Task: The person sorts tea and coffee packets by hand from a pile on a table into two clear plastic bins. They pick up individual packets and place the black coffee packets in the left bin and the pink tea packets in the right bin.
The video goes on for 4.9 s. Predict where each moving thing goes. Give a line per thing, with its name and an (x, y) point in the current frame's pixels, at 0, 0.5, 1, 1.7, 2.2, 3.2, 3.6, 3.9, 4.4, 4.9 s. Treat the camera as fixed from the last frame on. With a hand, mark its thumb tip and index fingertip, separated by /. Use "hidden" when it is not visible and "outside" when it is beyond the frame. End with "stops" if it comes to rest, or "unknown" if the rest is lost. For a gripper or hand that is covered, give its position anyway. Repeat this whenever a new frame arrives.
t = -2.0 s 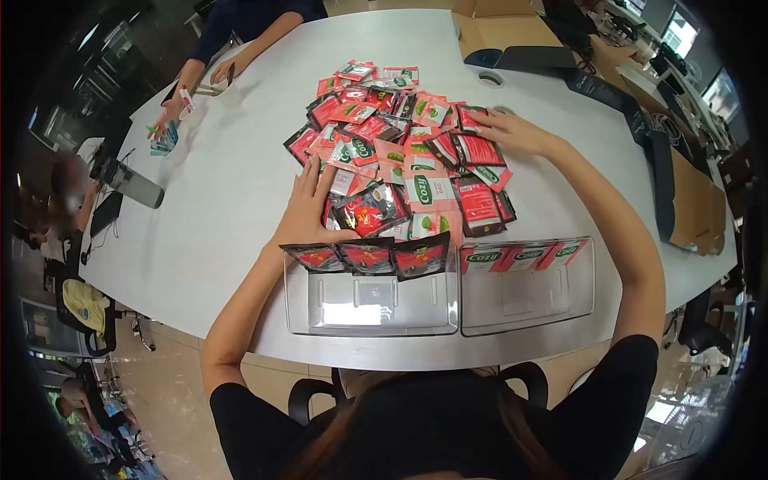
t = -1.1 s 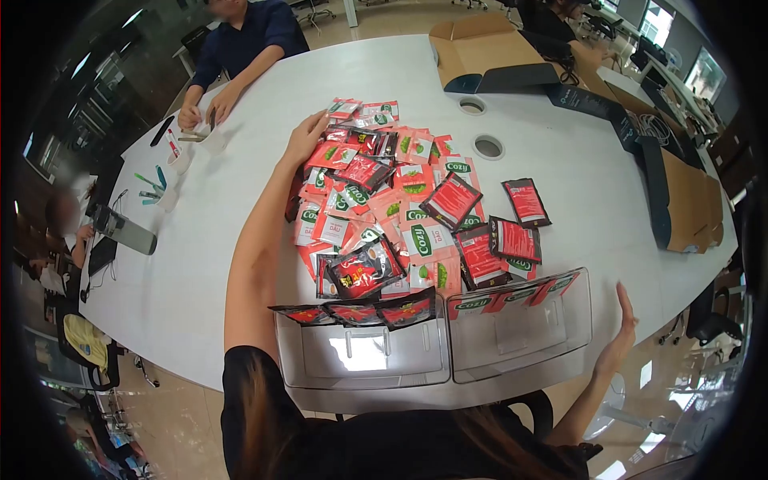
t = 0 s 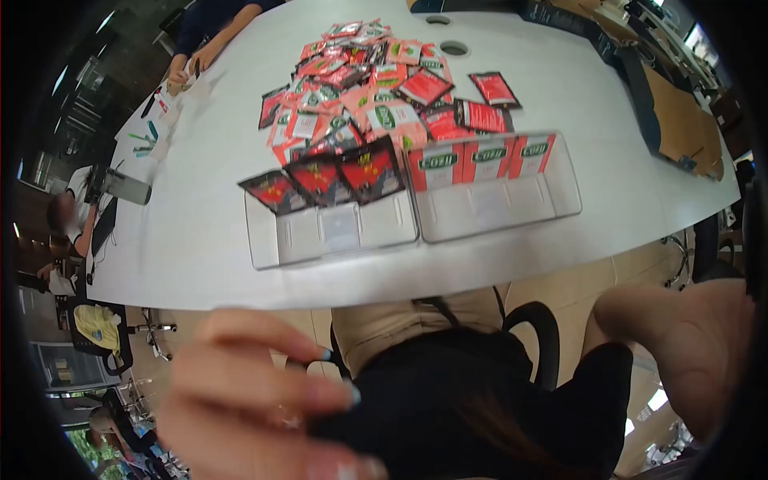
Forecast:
black and red coffee packet: (484, 116) (484, 116) (484, 116) (484, 116) (484, 116) (484, 116) (484, 116) (484, 116) (475, 118) (501, 91)
clear plastic bin with coffee packets: (332, 220) (332, 220) (332, 220) (332, 220) (370, 220) stops
clear plastic bin with tea packets: (494, 188) (494, 188) (494, 188) (497, 186) (522, 177) stops
left hand: (320, 467)/outside (422, 478)/outside outside (308, 264)/(286, 247) (341, 266)/(323, 254) (354, 261)/(333, 241) (372, 267)/(349, 201) (348, 261)/(332, 222) (318, 255)/(323, 244) unknown

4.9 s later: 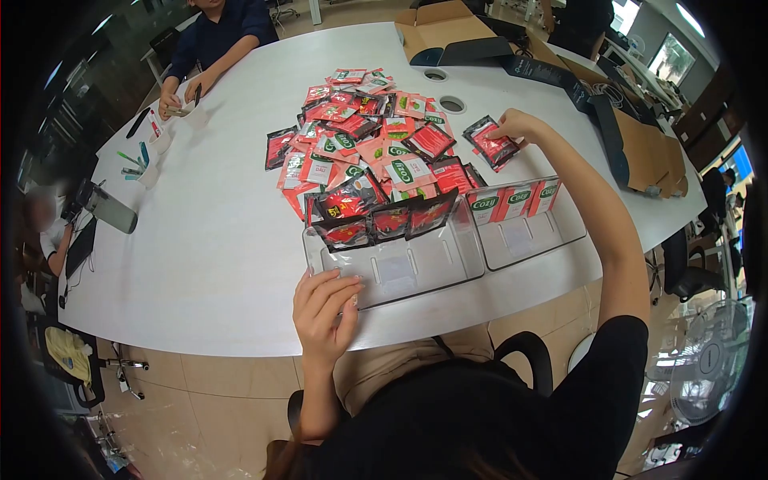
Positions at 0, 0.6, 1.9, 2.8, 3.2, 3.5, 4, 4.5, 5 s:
black and red coffee packet: (493, 144) (468, 107) (442, 149) (489, 146) (562, 154) (552, 253) (551, 254) (526, 292) (447, 294)
right hand: (486, 137)/(499, 135) (467, 96)/(470, 97) (429, 163)/(427, 132) (475, 148)/(481, 130) (557, 165)/(570, 149) (545, 274)/(551, 268) (547, 279)/(548, 264) (509, 314)/(524, 306) (452, 324)/(445, 314)

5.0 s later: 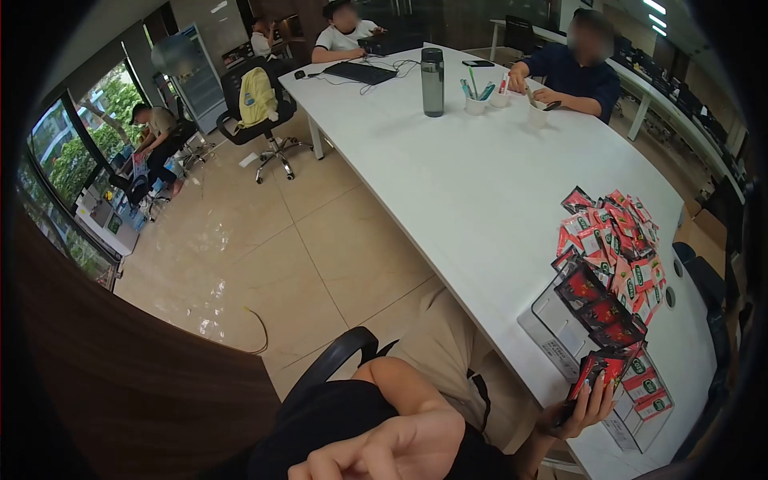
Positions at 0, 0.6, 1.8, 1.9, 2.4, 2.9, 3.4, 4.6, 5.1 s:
black and red coffee packet: (600, 374) (605, 367) (565, 383) (576, 396) (567, 442) (587, 470) (618, 477) (560, 354) (626, 397)
black and red coffee packet: hidden hidden hidden hidden hidden (552, 434) (538, 330) (506, 302) (506, 290)
black and red coffee packet: hidden hidden hidden hidden hidden hidden (472, 286) (479, 253) (473, 251)
left hand: outside (522, 393)/(638, 458) (540, 381)/(559, 378) (560, 399)/(582, 393) (555, 441)/(578, 405) (548, 457)/(575, 415) (522, 312)/(521, 281) (513, 264)/(512, 262) (495, 262)/(501, 259)
right hand: (575, 396)/(586, 384) (576, 396)/(586, 383) (538, 430)/(571, 405) (554, 427)/(578, 416) (563, 449)/(604, 452) outside outside (552, 375)/(567, 355) (634, 404)/(641, 398)

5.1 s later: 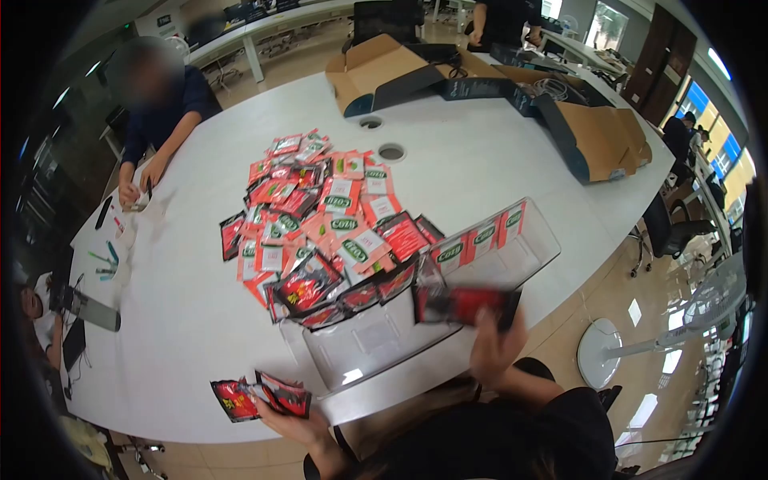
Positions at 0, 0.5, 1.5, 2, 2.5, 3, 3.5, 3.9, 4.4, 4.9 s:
black and red coffee packet: (466, 306) (475, 257) (305, 325) (307, 333) (322, 353) (322, 353) (322, 353) (322, 353) (322, 353) (311, 335)
black and red coffee packet: (283, 394) (253, 361) (253, 356) (254, 360) (299, 359) (375, 350) (377, 303) (365, 299) (358, 309) (364, 303)
black and red coffee packet: (240, 400) (251, 399) (258, 398) (261, 403) (316, 440) (333, 407) (301, 407) (301, 400) (287, 397) (281, 394)
left hand: (249, 405)/(250, 384) (261, 393)/(247, 378) (264, 389)/(253, 373) (267, 393)/(252, 378) (355, 407)/(308, 410) (343, 403)/(306, 395) (322, 399)/(275, 413) (320, 396)/(282, 403) (300, 405)/(270, 396) (298, 404)/(265, 393)
right hand: (481, 310)/(478, 297) (477, 265)/(490, 244) (323, 319)/(270, 295) (320, 328)/(267, 302) (339, 440)/(301, 420) (386, 354)/(392, 333) (382, 312)/(363, 293) (374, 310)/(339, 282) (359, 328)/(319, 297) (333, 384)/(329, 355)

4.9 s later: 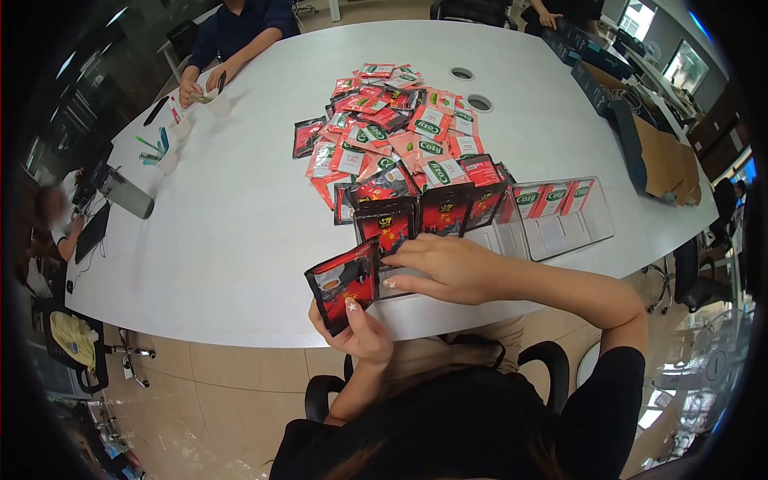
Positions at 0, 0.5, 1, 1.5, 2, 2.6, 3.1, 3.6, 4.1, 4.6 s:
black and red coffee packet: (386, 234) (389, 227) (425, 258) (408, 257) (400, 228) (397, 262) (401, 245) (398, 273) stops
black and red coffee packet: (444, 212) (444, 212) (444, 212) (444, 212) (444, 212) (443, 227) (443, 225) (458, 248) stops
black and red coffee packet: (344, 283) (367, 289) (497, 302) (499, 239) (498, 227) (487, 224) (487, 224) (485, 249) (529, 197) (484, 215)
left hand: (349, 306)/(315, 287) (358, 302)/(329, 288) (461, 320)/(454, 295) (399, 280)/(420, 182) (388, 250)/(412, 177) (399, 263)/(418, 178) (400, 248)/(423, 173) (430, 237)/(431, 180) (453, 223)/(467, 156) (488, 227)/(487, 206)
right hand: (398, 288)/(394, 263) (423, 287)/(407, 250) (501, 299)/(500, 279) (508, 229)/(499, 217) (465, 291)/(482, 262) (464, 302)/(454, 247) (472, 303)/(460, 255) (478, 246)/(476, 218) (547, 213)/(553, 171) (511, 246)/(541, 216)

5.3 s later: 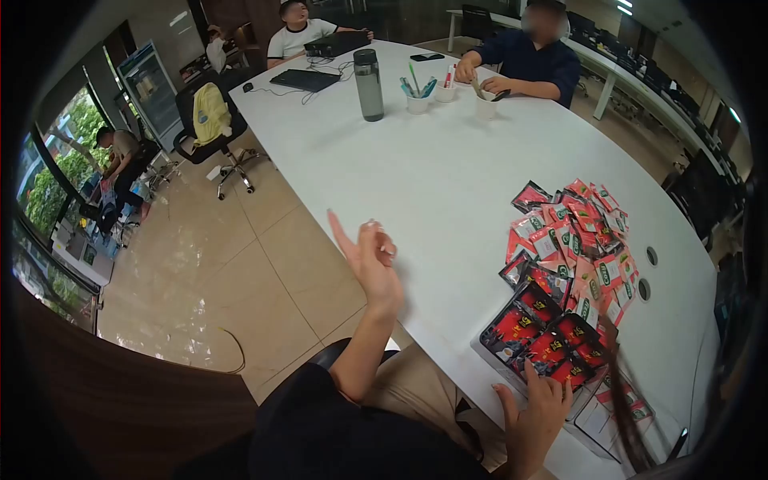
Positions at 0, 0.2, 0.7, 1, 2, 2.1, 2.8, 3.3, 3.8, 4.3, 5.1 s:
black and red coffee packet: (510, 332) (510, 332) (515, 329) (515, 326) (534, 320) (535, 319) (537, 320) (538, 340) (546, 337) stops
black and red coffee packet: (542, 355) (549, 343) (557, 340) (558, 342) (574, 338) (574, 336) (575, 339) (560, 358) stops
black and red coffee packet: (574, 373) (574, 373) (574, 373) (574, 373) (585, 367) (586, 365) (590, 361) (578, 378) stops
left hand: (373, 225)/(332, 214) (412, 222)/(380, 198) (519, 348)/(535, 304) (516, 350)/(526, 323) (520, 309)/(561, 292) (521, 307)/(560, 291) (528, 316)/(572, 290) (544, 333)/(577, 316) outside outside (565, 365)/(570, 367)
right hand: (497, 388)/(532, 363) (490, 393)/(535, 361) (507, 395)/(541, 366) (512, 396)/(542, 368) (515, 409)/(566, 356) (514, 405)/(566, 353) (534, 391)/(569, 358) (666, 438)/(687, 422) unknown

